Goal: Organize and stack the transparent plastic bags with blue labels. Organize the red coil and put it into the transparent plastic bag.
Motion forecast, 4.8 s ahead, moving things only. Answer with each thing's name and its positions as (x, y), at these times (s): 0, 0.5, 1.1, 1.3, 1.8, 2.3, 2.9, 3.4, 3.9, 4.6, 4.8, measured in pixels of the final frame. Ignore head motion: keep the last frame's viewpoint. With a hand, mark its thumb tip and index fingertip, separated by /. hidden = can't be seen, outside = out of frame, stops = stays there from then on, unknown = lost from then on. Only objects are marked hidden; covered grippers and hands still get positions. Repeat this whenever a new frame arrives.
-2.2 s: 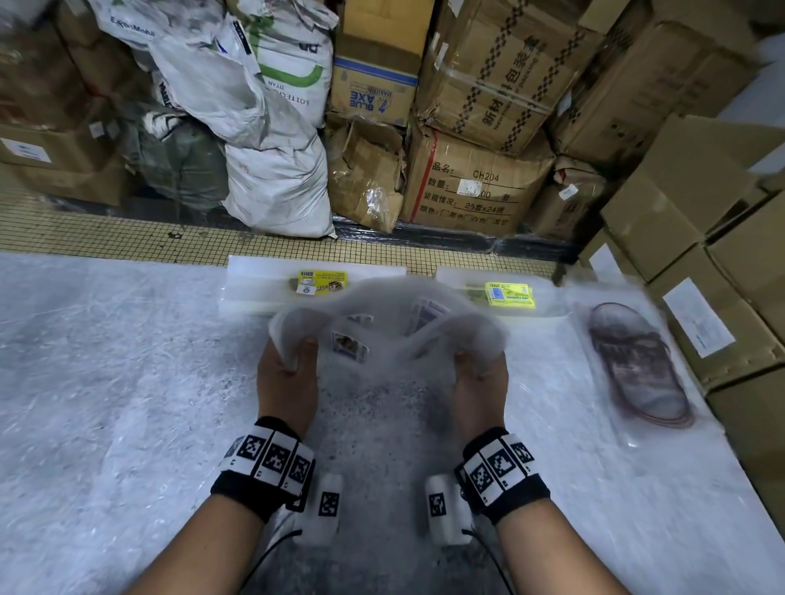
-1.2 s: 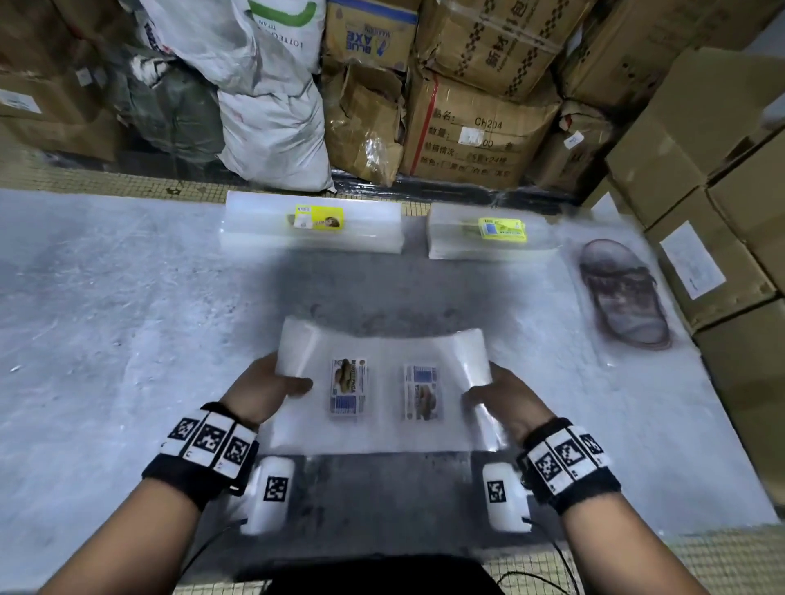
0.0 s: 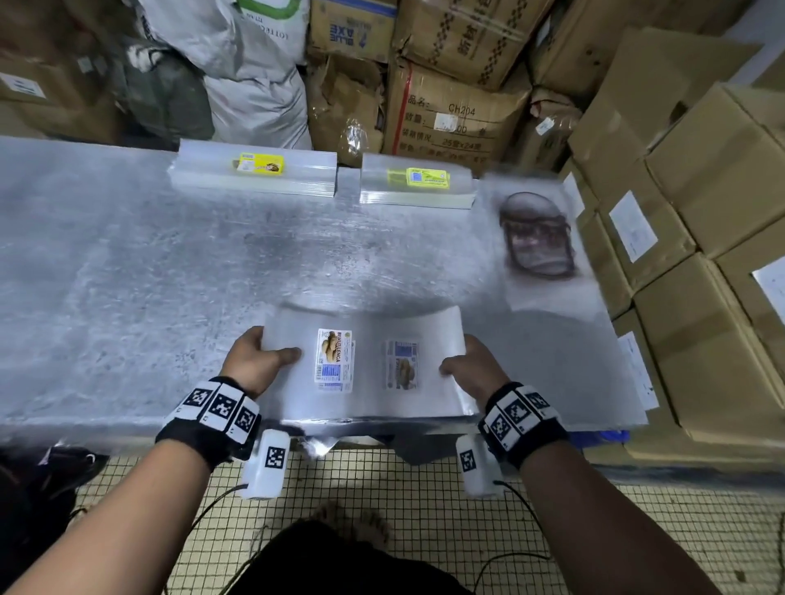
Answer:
stack of clear bags with blue labels: (365, 364) (416, 360) (421, 363) (421, 364) (398, 367) (397, 367) (402, 368) (400, 367) (398, 369) (403, 356) (403, 356)
left hand: (299, 350)/(283, 334) (351, 342)/(338, 328) (353, 348)/(332, 335) (345, 349)/(332, 337) (314, 352)/(302, 336) (310, 359)/(305, 347) (375, 368)/(346, 315) (377, 385)/(347, 330) (371, 389)/(338, 337) (416, 319)/(398, 278) (477, 283)/(462, 250)
right hand: (446, 369)/(446, 350) (486, 368)/(495, 348) (494, 362)/(502, 342) (495, 360)/(501, 343) (478, 361)/(481, 343) (491, 367)/(490, 371) (452, 365)/(472, 322) (442, 380)/(460, 337) (450, 385)/(457, 340) (509, 322)/(520, 298) (563, 281)/(566, 269)

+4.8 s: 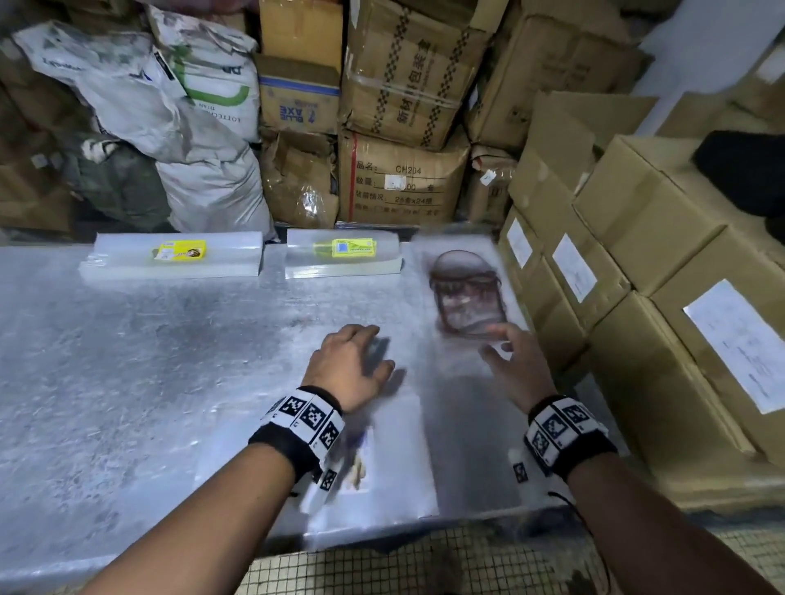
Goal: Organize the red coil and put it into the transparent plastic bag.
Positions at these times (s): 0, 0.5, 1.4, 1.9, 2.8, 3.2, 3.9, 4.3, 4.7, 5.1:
clear bags with red coil pattern: (467, 296) (471, 297) (490, 305) (496, 314) (489, 328) (484, 334) (486, 341) (495, 333) (500, 319) (487, 341)
left hand: (393, 359)/(379, 324) (452, 318)/(421, 295) (465, 319)/(457, 315) (466, 322)/(460, 315) (455, 320)/(459, 324) (454, 328)/(445, 322) (437, 330)/(431, 312) (422, 265)/(428, 235) (471, 259)/(461, 222) (450, 330)/(435, 323)
right hand: (486, 345)/(489, 331) (507, 308)/(515, 303) (526, 311)/(523, 309) (527, 318)/(523, 320) (516, 325)/(515, 325) (514, 326)/(514, 331) (514, 340)/(518, 336) (516, 341)/(517, 332) (515, 339)/(511, 327) (515, 341)/(505, 327)

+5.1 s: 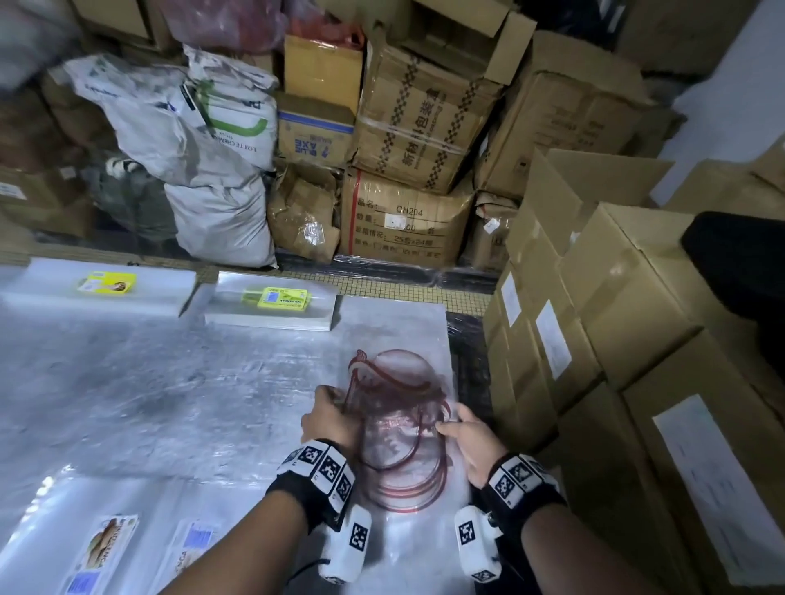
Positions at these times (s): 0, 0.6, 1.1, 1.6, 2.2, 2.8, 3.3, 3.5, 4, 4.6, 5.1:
clear bags with red coil pattern: (399, 427) (407, 429) (410, 433) (400, 434) (399, 430) (394, 423) (392, 421) (395, 402) (399, 418) (401, 419) (397, 408)
left hand: (357, 409)/(341, 398) (364, 408)/(349, 411) (378, 418)/(371, 410) (366, 410)/(358, 396) (359, 424)/(362, 385) (362, 408)/(367, 397) (362, 438)/(366, 387) (369, 411)/(365, 367) (367, 434)/(374, 406) (366, 449)/(375, 414) (376, 441)/(368, 421)
right hand: (436, 429)/(429, 411) (435, 436)/(435, 404) (443, 436)/(436, 414) (447, 415)/(441, 412) (442, 417)/(434, 413) (435, 406)/(439, 392) (430, 415)/(431, 392) (434, 411)/(429, 370) (437, 423)/(433, 394) (435, 424)/(430, 410) (438, 430)/(429, 391)

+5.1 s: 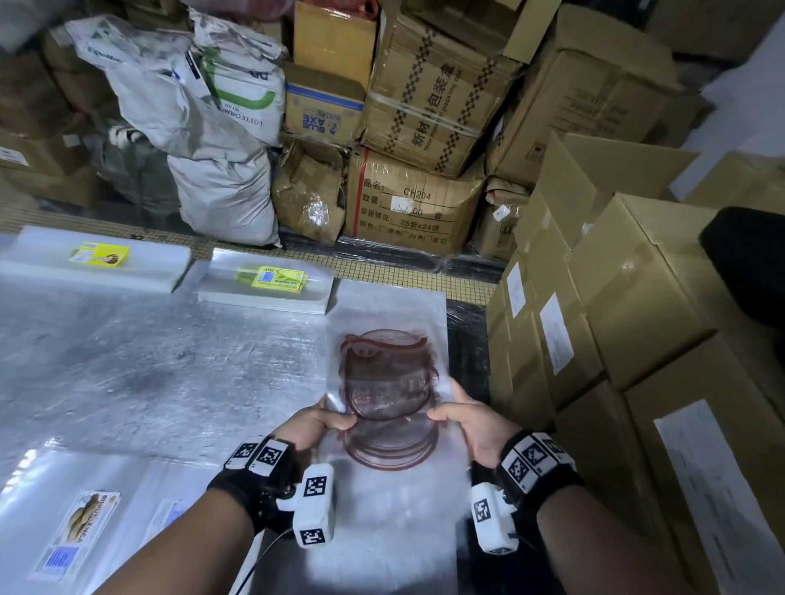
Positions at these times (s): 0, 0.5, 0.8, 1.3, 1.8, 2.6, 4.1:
left hand: (364, 431)/(359, 410) (351, 434)/(356, 416) (365, 435)/(365, 406) (347, 452)/(358, 402) (342, 464)/(352, 415) (359, 444)/(354, 392) (351, 414)/(360, 395)
right hand: (430, 423)/(423, 382) (422, 418)/(416, 388) (428, 449)/(417, 393) (428, 437)/(417, 395) (429, 439)/(427, 402) (428, 427)/(423, 394) (435, 418)/(432, 380)

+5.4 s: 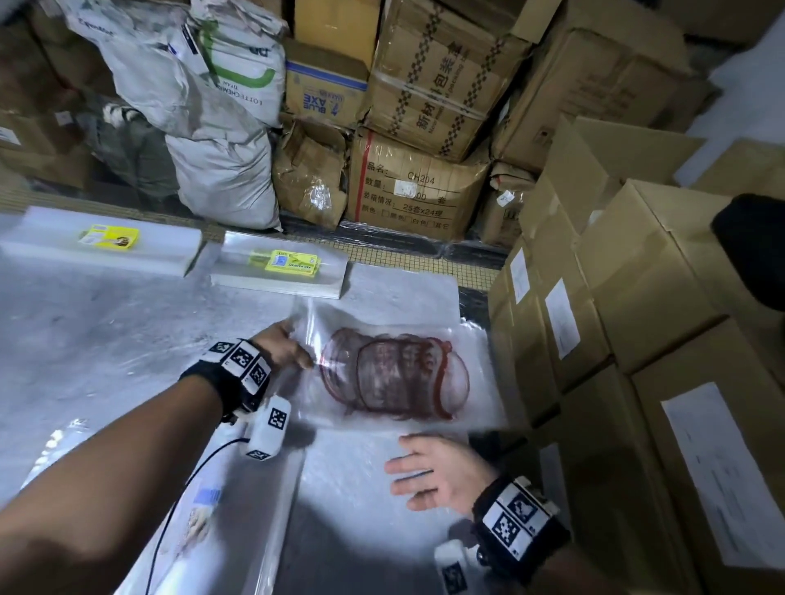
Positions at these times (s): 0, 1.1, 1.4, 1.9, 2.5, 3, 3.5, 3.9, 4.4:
clear bags with red coil pattern: (395, 374) (387, 398) (408, 404) (419, 416) (408, 416) (409, 416) (405, 430) stops
left hand: (318, 373)/(304, 317) (334, 328)/(343, 279) (357, 361)/(329, 347) (385, 392)/(380, 394) (363, 385)/(366, 387) (374, 414)/(376, 367) (373, 417)/(371, 392) (364, 424)/(367, 395) (358, 427)/(365, 391)
right hand: (399, 441)/(393, 453) (408, 366)/(410, 364) (431, 381)/(433, 376) (447, 406)/(440, 393) (441, 402)/(442, 389) (440, 401)/(446, 368) (444, 417)/(441, 400) (435, 396)/(442, 389) (440, 425)/(440, 394)

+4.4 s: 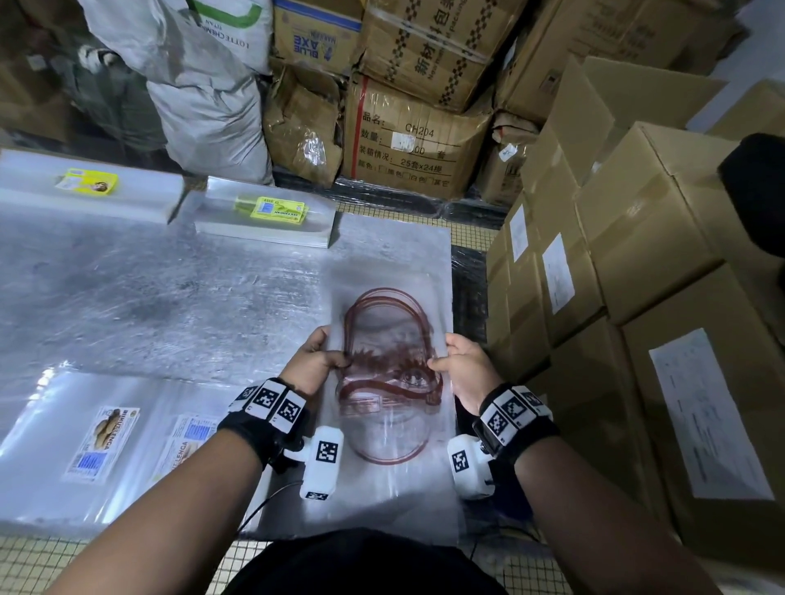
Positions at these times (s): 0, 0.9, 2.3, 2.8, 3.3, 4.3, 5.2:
clear bags with red coil pattern: (389, 374) (383, 348) (380, 327) (387, 329) (393, 331) (396, 340) (412, 327)
left hand: (345, 371)/(351, 336) (347, 352)/(348, 308) (344, 342)/(337, 298) (345, 340)/(339, 299) (344, 341)/(340, 299) stops
right hand: (427, 371)/(429, 342) (438, 354)/(450, 317) (459, 374)/(452, 369) (481, 362)/(470, 348) (489, 378)/(484, 374) (489, 388)/(472, 370) (500, 321)/(492, 307)

